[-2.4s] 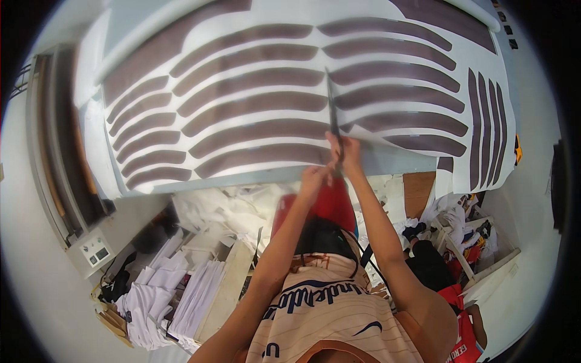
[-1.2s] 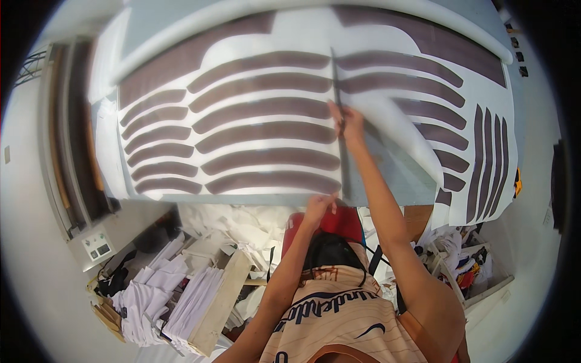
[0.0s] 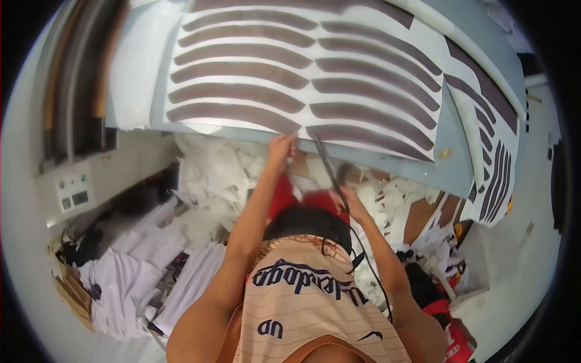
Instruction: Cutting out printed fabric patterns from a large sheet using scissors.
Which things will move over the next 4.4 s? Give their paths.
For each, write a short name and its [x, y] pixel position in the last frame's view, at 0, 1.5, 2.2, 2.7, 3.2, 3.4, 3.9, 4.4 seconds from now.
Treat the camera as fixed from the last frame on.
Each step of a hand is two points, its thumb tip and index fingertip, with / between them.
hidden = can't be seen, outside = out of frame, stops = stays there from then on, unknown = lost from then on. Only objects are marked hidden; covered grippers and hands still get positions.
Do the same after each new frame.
long black scissors: [330, 174] [305, 127] [306, 118] [309, 98] [311, 82] [312, 75] [313, 57] [318, 49]
large printed pattern sheet: [309, 73] [315, 72] [312, 69] [312, 61] [312, 50] [318, 47] [317, 40] [317, 39]
right hand: [331, 194]/[336, 202] [297, 133]/[299, 146] [294, 125]/[297, 138] [299, 106]/[303, 121] [301, 88]/[306, 104] [301, 81]/[306, 98] [303, 64]/[310, 82] [309, 56]/[315, 73]

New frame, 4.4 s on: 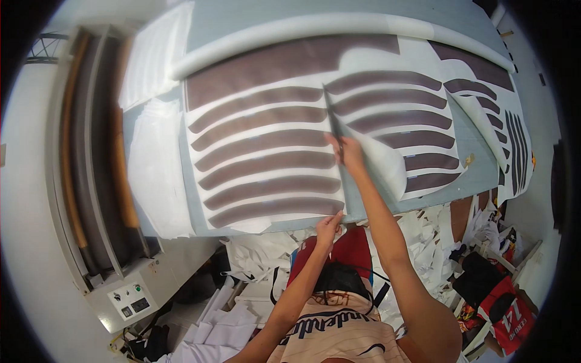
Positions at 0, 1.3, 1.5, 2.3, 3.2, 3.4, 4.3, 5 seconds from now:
long black scissors: [333, 124] [350, 85] [342, 81] [291, 74] [235, 87] [217, 94] [486, 101] [469, 88]
large printed pattern sheet: [322, 107] [332, 82] [329, 86] [334, 109] [334, 118] [332, 122] [424, 106] [444, 92]
left hand: [341, 212]/[342, 219] [336, 215]/[339, 221] [336, 215]/[340, 222] [337, 211]/[341, 218] [337, 211]/[341, 218] [337, 211]/[341, 219] [397, 211]/[395, 217] [436, 184]/[435, 191]
right hand: [328, 136]/[340, 150] [366, 94]/[377, 95] [359, 89]/[372, 87] [295, 80]/[309, 71] [243, 90]/[257, 78] [222, 97]/[239, 88] [491, 111]/[499, 122] [477, 97]/[482, 99]

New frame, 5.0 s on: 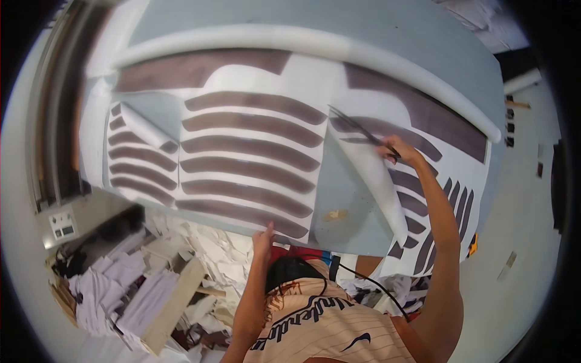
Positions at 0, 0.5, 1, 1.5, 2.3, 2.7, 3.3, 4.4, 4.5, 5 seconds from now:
long black scissors: [367, 134] [358, 122] [334, 106] [298, 90] [224, 84] [218, 87] [432, 183] [421, 274] [419, 283] [402, 302]
large printed pattern sheet: [304, 132] [307, 121] [301, 113] [291, 81] [295, 82] [304, 83] [416, 179] [440, 197] [438, 197] [439, 208]
cut panel with six curved stripes: hidden hidden hidden hidden [241, 165] [236, 177] [245, 193] stops
left hand: [271, 223]/[271, 228] [272, 227]/[275, 231] [273, 225]/[276, 229] [273, 225]/[277, 230] [273, 226]/[277, 228] [272, 226]/[277, 229] [284, 249]/[287, 252] [378, 241]/[387, 231] [366, 251]/[371, 243] [380, 270]/[375, 268]
right hand: [375, 150]/[385, 156] [369, 138]/[384, 140] [343, 117]/[359, 120] [310, 99]/[328, 98] [233, 89]/[250, 80] [231, 96]/[245, 83] [424, 203]/[435, 213] [409, 281]/[408, 287] [410, 284]/[406, 291] [396, 304]/[395, 309]

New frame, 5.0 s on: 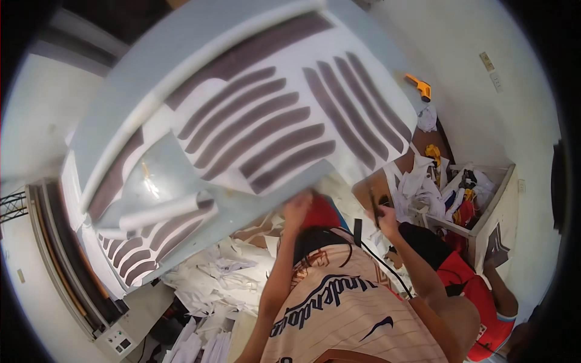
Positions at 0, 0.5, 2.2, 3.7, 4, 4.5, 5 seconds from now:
long black scissors: [374, 205] [333, 197] [299, 172] [351, 165] [348, 157] [329, 125] [308, 97]
large printed pattern sheet: [286, 100] [289, 105] [294, 120] [301, 102] [300, 98] [292, 92] [282, 75]
left hand: [308, 198]/[307, 200] [295, 168]/[301, 173] [242, 207]/[244, 214] [328, 151]/[328, 158] [328, 151]/[328, 158] [326, 149]/[326, 156] [328, 148]/[328, 153]
right hand: [366, 212]/[375, 218] [329, 216]/[334, 223] [288, 172]/[280, 181] [353, 180]/[359, 188] [352, 173]/[358, 178] [333, 137]/[342, 145] [311, 106]/[321, 114]

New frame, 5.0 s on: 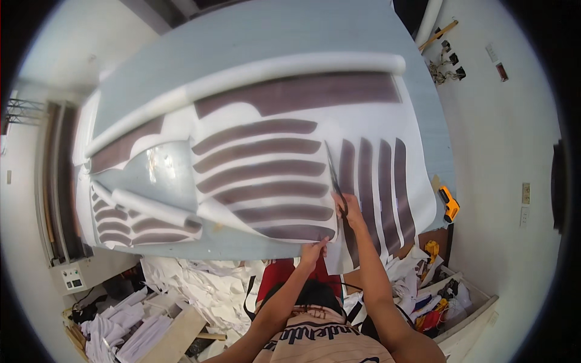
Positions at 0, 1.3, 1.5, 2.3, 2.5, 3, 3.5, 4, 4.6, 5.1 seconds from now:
long black scissors: [335, 181] [353, 128] [353, 121] [326, 108] [317, 108] [297, 107] [264, 108] [242, 113] [245, 115] [236, 116]
large printed pattern sheet: [322, 141] [324, 126] [325, 127] [327, 128] [325, 131] [326, 135] [327, 129] [327, 128] [331, 124] [334, 121]
right hand: [333, 194]/[338, 206] [360, 135]/[372, 139] [360, 128]/[372, 131] [339, 114]/[349, 108] [330, 113]/[341, 108] [308, 113]/[318, 110] [275, 111]/[289, 102] [251, 115]/[266, 106] [255, 116]/[270, 108] [243, 119]/[258, 110]

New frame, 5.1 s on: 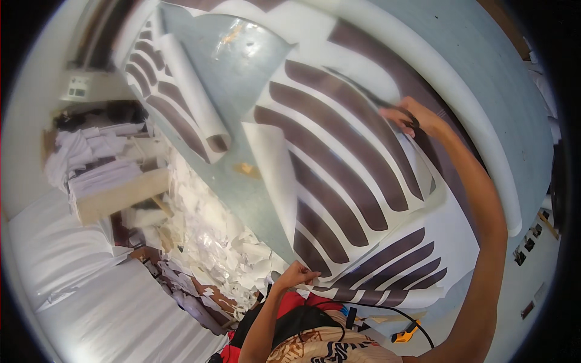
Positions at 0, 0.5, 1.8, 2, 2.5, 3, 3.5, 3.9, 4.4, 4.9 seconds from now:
long black scissors: [377, 100] [363, 89] [351, 83] [335, 84] [392, 288] [352, 346] [403, 361] [427, 341] [390, 359] [300, 348]
large printed pattern sheet: [436, 204] [433, 202] [425, 202] [418, 205] [426, 249] [426, 249] [426, 249] [426, 249] [426, 249] [393, 266]
cut panel with six curved stripes: [331, 168] [336, 170] [339, 175] [338, 174] [327, 187] [314, 188] stops
left hand: [319, 274]/[312, 280] [319, 274]/[313, 280] [308, 272]/[309, 274] [307, 271]/[307, 272] [293, 275]/[291, 283] [276, 256]/[280, 263] [300, 305]/[303, 288] [296, 311]/[289, 292] [315, 319]/[314, 323] [303, 304]/[304, 301]
right hand: [382, 115]/[406, 124] [365, 98]/[391, 106] [342, 94]/[372, 104] [330, 101]/[358, 106] [386, 309]/[391, 322] [345, 355]/[343, 362] outside [422, 348]/[414, 352] outside [295, 356]/[298, 360]

